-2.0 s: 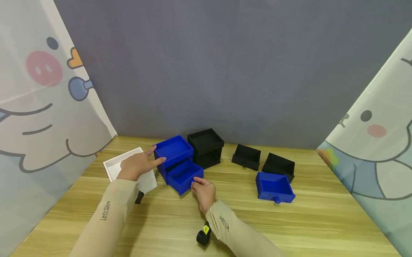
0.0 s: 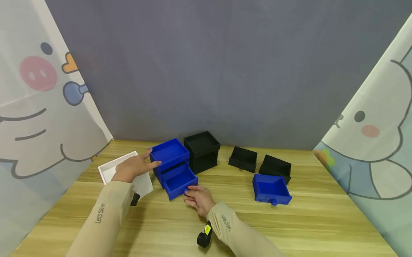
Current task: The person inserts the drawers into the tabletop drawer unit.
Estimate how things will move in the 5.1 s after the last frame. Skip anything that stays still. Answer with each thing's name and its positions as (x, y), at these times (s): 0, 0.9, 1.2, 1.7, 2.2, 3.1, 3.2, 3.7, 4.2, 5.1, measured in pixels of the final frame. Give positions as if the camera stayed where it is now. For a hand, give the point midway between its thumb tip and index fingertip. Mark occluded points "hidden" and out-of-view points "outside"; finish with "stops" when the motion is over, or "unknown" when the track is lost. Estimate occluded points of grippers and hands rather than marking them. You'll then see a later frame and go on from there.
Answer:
blue plastic drawer: (180, 181) (179, 180) (179, 180) (178, 178) (177, 177) (174, 175) stops
right hand: (183, 194) (183, 191) (182, 190) (180, 188) (178, 186) (175, 182) (176, 182) (176, 183) (194, 190) (241, 208)

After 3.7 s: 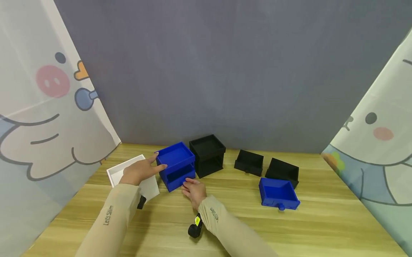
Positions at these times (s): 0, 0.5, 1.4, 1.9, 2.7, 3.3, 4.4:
right hand: (181, 185) (199, 193) (247, 212) (285, 221) (283, 210) (280, 211) (281, 203)

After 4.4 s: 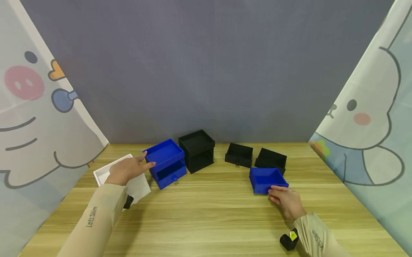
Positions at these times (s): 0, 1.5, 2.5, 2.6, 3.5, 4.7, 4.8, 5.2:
blue plastic drawer: (268, 181) (228, 179) (194, 177) (192, 177) (177, 179) stops
right hand: (270, 194) (234, 193) (198, 187) (197, 187) (181, 194) (177, 195) stops

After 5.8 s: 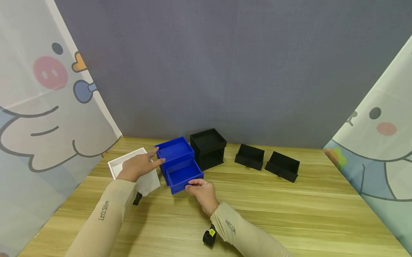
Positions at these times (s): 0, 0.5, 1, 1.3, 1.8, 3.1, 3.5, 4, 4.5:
blue plastic drawer: (183, 175) (184, 173) (183, 174) (183, 174) (184, 173) (182, 169) (182, 168) stops
right hand: (184, 190) (183, 186) (185, 185) (184, 189) (185, 185) (184, 180) (182, 177) (182, 175) (180, 173)

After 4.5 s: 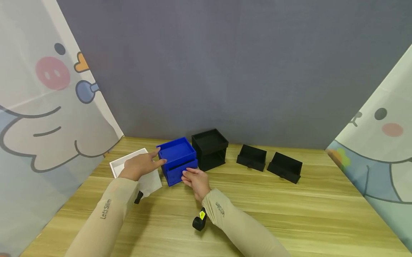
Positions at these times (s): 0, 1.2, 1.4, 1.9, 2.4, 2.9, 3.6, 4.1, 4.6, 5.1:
black plastic drawer: (252, 158) (252, 158) (252, 158) (252, 158) (252, 158) (252, 158) (252, 156) (254, 158) (250, 164) (245, 169)
left hand: (160, 156) (160, 156) (159, 156) (159, 158) (160, 155) (189, 141) (196, 142) stops
right hand: (181, 174) (180, 171) (179, 171) (205, 168) (264, 168) (260, 168) (247, 168) (252, 169) (254, 173) (251, 179)

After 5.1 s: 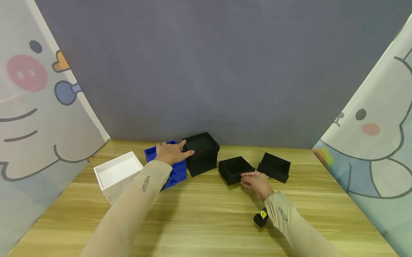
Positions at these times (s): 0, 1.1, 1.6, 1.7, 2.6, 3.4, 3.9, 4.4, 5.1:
black plastic drawer: (236, 170) (211, 174) (208, 173) (208, 173) (208, 173) (207, 171) stops
right hand: (242, 180) (215, 183) (211, 183) (212, 183) (211, 185) (209, 185) (209, 186) (208, 185) (207, 180)

